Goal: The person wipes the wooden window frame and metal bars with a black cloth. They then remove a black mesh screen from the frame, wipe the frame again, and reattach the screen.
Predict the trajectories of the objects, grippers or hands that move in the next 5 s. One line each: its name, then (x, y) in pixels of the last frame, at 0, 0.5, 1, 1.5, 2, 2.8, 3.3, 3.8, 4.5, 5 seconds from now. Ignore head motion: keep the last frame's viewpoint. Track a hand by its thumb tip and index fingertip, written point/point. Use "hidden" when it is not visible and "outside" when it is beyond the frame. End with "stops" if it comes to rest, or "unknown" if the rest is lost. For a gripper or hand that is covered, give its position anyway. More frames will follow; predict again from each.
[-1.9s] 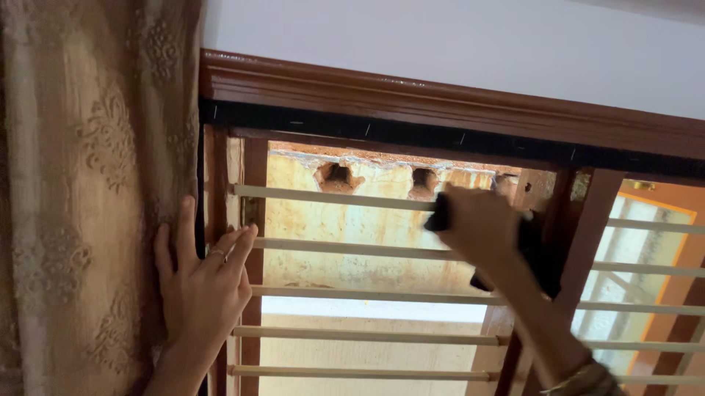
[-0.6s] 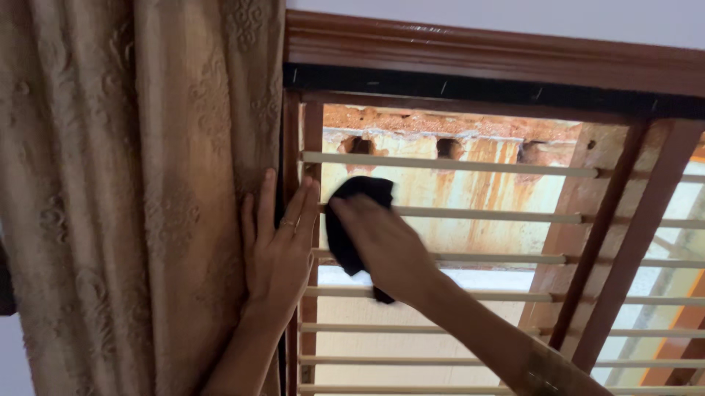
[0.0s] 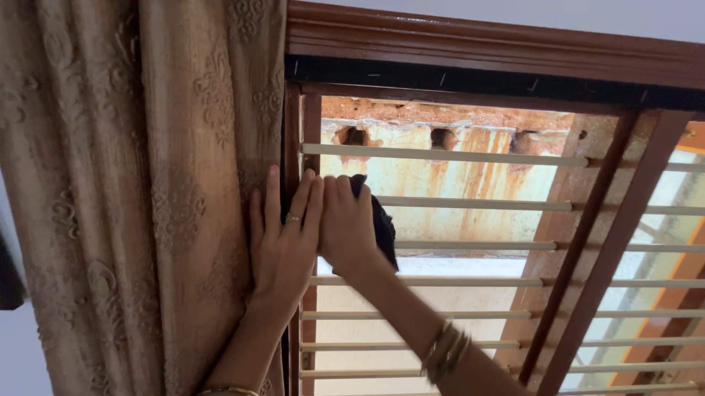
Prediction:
black cloth: (377, 225) (380, 248) (523, 220) (554, 233) (384, 224) (392, 271) (352, 298) (364, 283) (512, 265) (381, 264)
left hand: (309, 219)/(316, 179) (312, 223)/(319, 180) (302, 222)/(310, 186) (305, 241)/(317, 197) (295, 235)/(302, 200) (281, 234)/(298, 217) (292, 237)/(291, 229) (288, 234)/(291, 227) (286, 234)/(299, 233) (281, 234)/(292, 235)
right hand: (311, 211)/(314, 169) (344, 219)/(348, 199) (519, 227)/(526, 197) (523, 220)/(520, 212) (313, 244)/(314, 187) (396, 279)/(359, 249) (287, 296)/(307, 275) (286, 284)/(302, 256) (490, 249)/(500, 249) (333, 265)/(334, 243)

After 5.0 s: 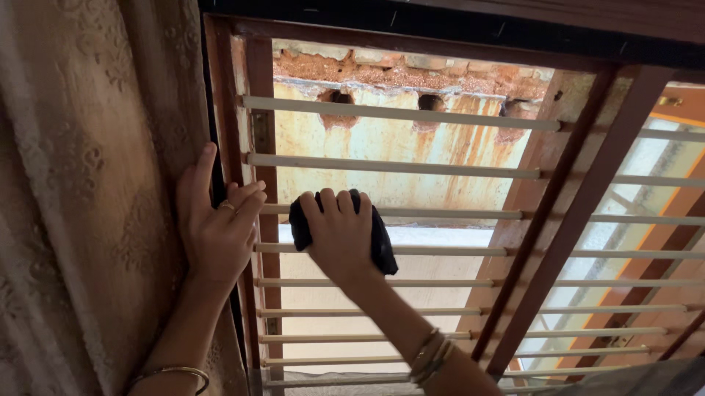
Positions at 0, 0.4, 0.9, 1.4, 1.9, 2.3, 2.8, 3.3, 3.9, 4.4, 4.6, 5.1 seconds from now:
black cloth: (358, 225) (489, 227) (412, 262) (332, 268) (319, 278) (333, 267) (480, 265) (328, 275) (475, 253) (313, 296) (302, 298) (303, 301)
left hand: (248, 189)/(261, 190) (245, 201)/(259, 197) (240, 239)/(260, 218) (248, 236)/(258, 221) (236, 234)/(254, 220) (253, 234)/(253, 225) (234, 230)/(250, 231) (226, 234)/(244, 227) (238, 259)/(253, 231) (233, 268)/(245, 237) (243, 266)/(244, 237) (235, 266)/(243, 240)
right hand: (309, 225)/(309, 201) (473, 236)/(475, 204) (415, 275)/(394, 250) (251, 267)/(265, 246) (260, 275)/(263, 238) (251, 255)/(269, 247) (447, 263)/(454, 240) (269, 266)/(269, 243) (469, 279)/(461, 243) (301, 316)/(285, 291) (251, 300)/(249, 274) (254, 297)/(251, 273)

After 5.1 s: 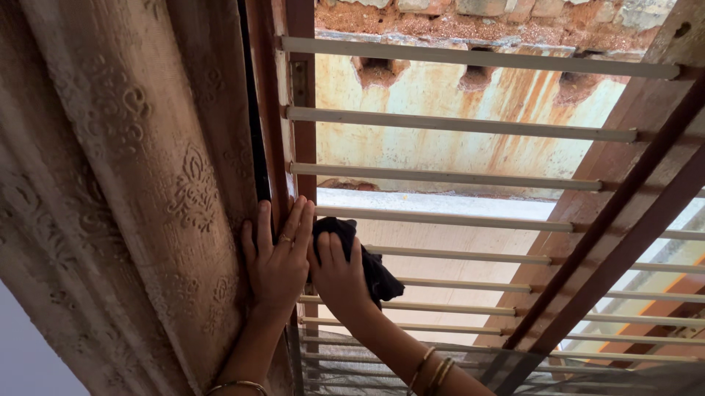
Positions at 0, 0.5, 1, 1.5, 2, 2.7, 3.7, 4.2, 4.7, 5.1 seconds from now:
black cloth: (366, 264) (374, 266) (534, 270) (401, 252) (524, 265) (368, 294) (425, 295) (523, 307) (501, 300) (508, 302)
left hand: (300, 228)/(308, 202) (307, 225)/(312, 199) (288, 229)/(305, 197) (293, 223)/(305, 194) (295, 221)/(309, 193) (296, 226)/(308, 198) (296, 223)/(310, 195) (293, 267)/(306, 235) (291, 271)/(306, 238) (296, 272)/(315, 238)
right hand: (317, 258)/(315, 235) (330, 259)/(335, 239) (483, 249)/(496, 242) (392, 260)/(388, 239) (510, 284)/(512, 254) (313, 285)/(314, 261) (382, 284)/(387, 274) (455, 293)/(466, 265) (470, 291)/(467, 273) (490, 338)/(492, 299)

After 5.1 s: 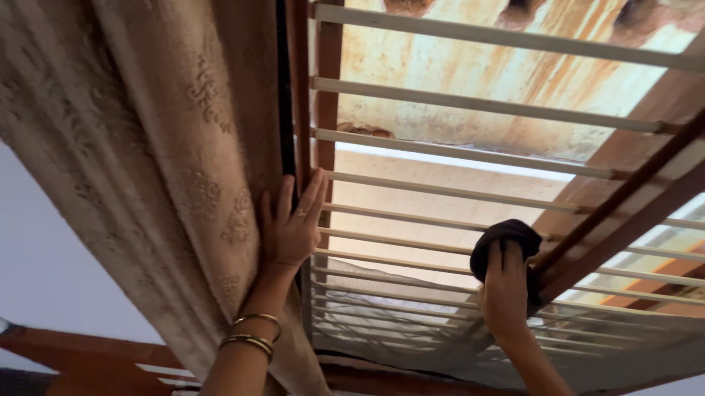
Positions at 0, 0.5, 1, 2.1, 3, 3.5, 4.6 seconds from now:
black cloth: (504, 247) (383, 251) (380, 259) (465, 271) (498, 261) (504, 270) (378, 359)
black-edged mesh screen: (468, 330) (468, 330) (468, 330) (468, 330) (468, 330) (468, 330) (466, 353)
brown patterned curtain: (160, 148) (160, 148) (160, 148) (160, 148) (160, 148) (150, 167) (169, 203)
left hand: (303, 209)/(322, 176) (302, 210)/(321, 179) (302, 212)/(316, 180) (300, 214)/(314, 176) (300, 214)/(320, 181) (277, 267)/(297, 241) (291, 301)/(281, 282)
right hand: (484, 279)/(490, 244) (334, 250)/(327, 230) (328, 253)/(323, 228) (404, 268)/(402, 236) (489, 272)/(483, 243) (505, 283)/(498, 254) (381, 338)/(371, 323)

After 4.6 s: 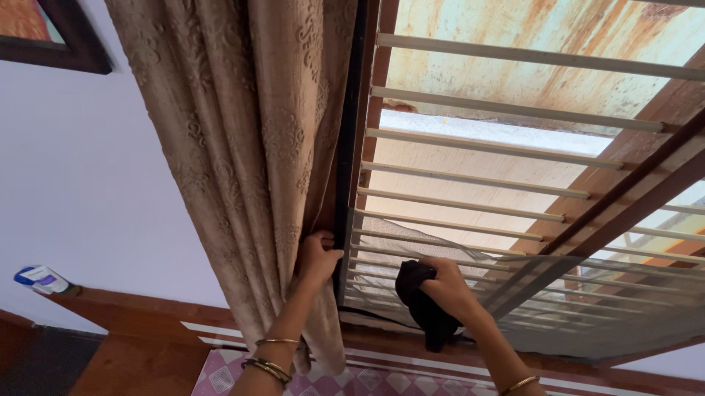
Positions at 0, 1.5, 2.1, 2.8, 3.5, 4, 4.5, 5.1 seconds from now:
black cloth: (424, 303) (466, 355) outside outside hidden outside outside outside
black-edged mesh screen: (507, 299) (526, 315) (648, 303) (585, 213) (598, 154) (597, 48) outside outside
brown patterned curtain: (248, 154) (282, 172) (282, 172) (282, 172) outside outside outside hidden
left hand: (342, 251)/(331, 235) (426, 312)/(426, 334) (501, 219)/(549, 246) (523, 106)/(592, 105) (442, 38)/(420, 12) outside outside outside
right hand: (427, 284)/(416, 272) (455, 312)/(450, 316) outside/(647, 368) outside unknown

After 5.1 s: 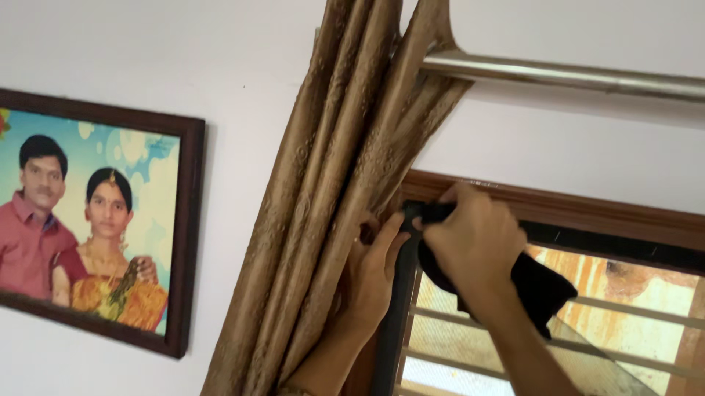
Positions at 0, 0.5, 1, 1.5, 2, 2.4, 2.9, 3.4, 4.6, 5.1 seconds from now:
black cloth: (529, 286) (501, 389) outside outside (610, 372) outside outside outside outside outside
black-edged mesh screen: (496, 335) outside outside outside outside (581, 347) (572, 322) (584, 326) (574, 333) (567, 338)
brown patterned curtain: (325, 204) (305, 270) (256, 377) (272, 346) (372, 200) stops
left hand: (400, 235)/(402, 212) (391, 263)/(414, 226) outside/(374, 387) outside (451, 292)/(482, 248) (458, 232)/(494, 203) (497, 201)/(498, 194) (518, 204)/(543, 193) (642, 266)/(704, 221) (644, 270)/outside
right hand: (420, 222)/(445, 214) (404, 350)/(393, 305) outside outside (587, 379)/(629, 308) (616, 302)/(647, 279) (660, 282)/(669, 255) (684, 228)/outside outside outside

